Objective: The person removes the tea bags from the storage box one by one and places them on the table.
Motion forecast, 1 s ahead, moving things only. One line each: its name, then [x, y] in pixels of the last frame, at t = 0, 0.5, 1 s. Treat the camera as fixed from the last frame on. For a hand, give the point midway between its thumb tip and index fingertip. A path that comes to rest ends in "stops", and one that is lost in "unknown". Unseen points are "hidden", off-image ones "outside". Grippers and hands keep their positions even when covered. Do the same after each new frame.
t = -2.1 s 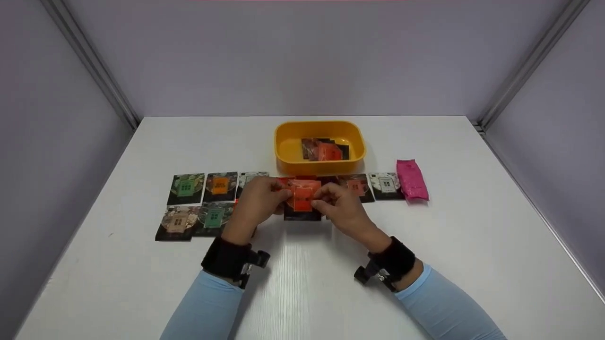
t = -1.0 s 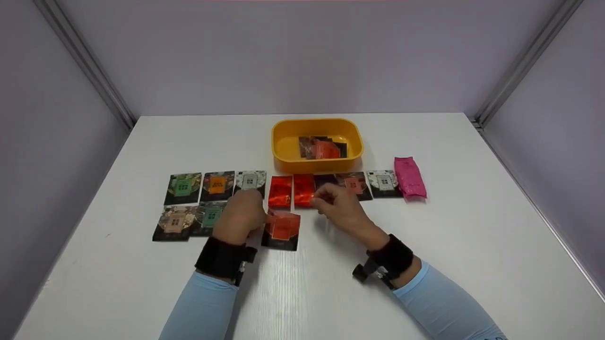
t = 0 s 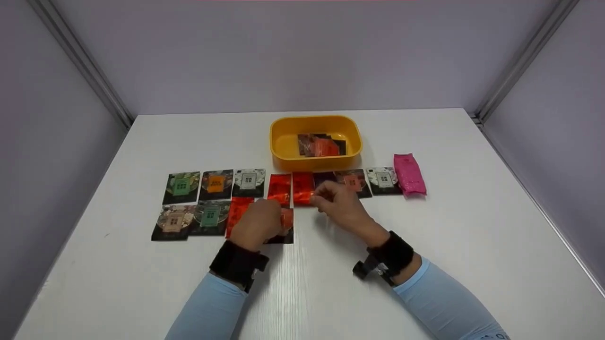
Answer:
left hand: [281, 233] [280, 205] [308, 150]
right hand: [311, 200] [318, 183] [326, 145]

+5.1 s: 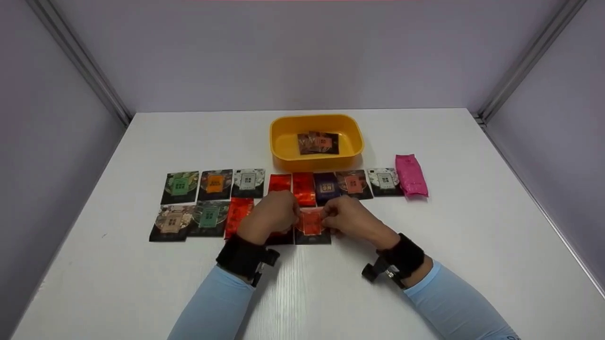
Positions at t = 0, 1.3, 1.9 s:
left hand: [296, 222] [296, 189] [307, 144]
right hand: [320, 223] [326, 193] [328, 146]

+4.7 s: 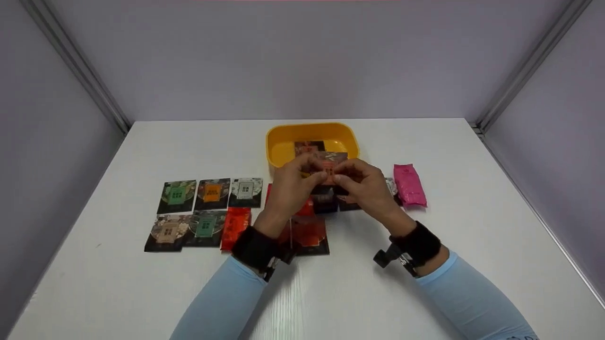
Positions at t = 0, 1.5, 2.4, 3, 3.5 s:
pink and dark brown tea bag: [329, 173] [345, 234] stops
left hand: [323, 169] [327, 237] [327, 235] [320, 204] [309, 162]
right hand: [333, 173] [348, 228] [351, 228] [345, 210] [319, 152]

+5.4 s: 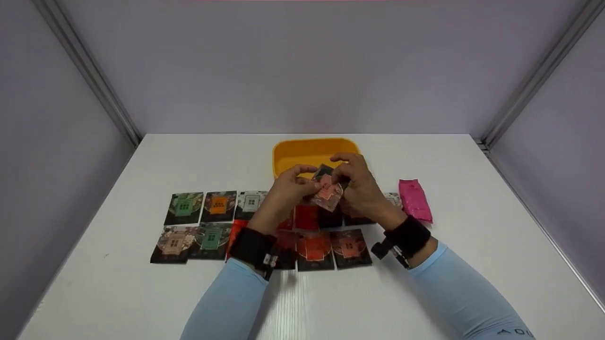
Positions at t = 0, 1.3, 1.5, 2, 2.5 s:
pink and dark brown tea bag: [327, 188] [344, 203] [345, 210] [387, 234] [382, 244]
left hand: [317, 175] [330, 198] [332, 202] [357, 250] [350, 254]
right hand: [337, 179] [354, 200] [357, 203] [385, 231] [384, 242]

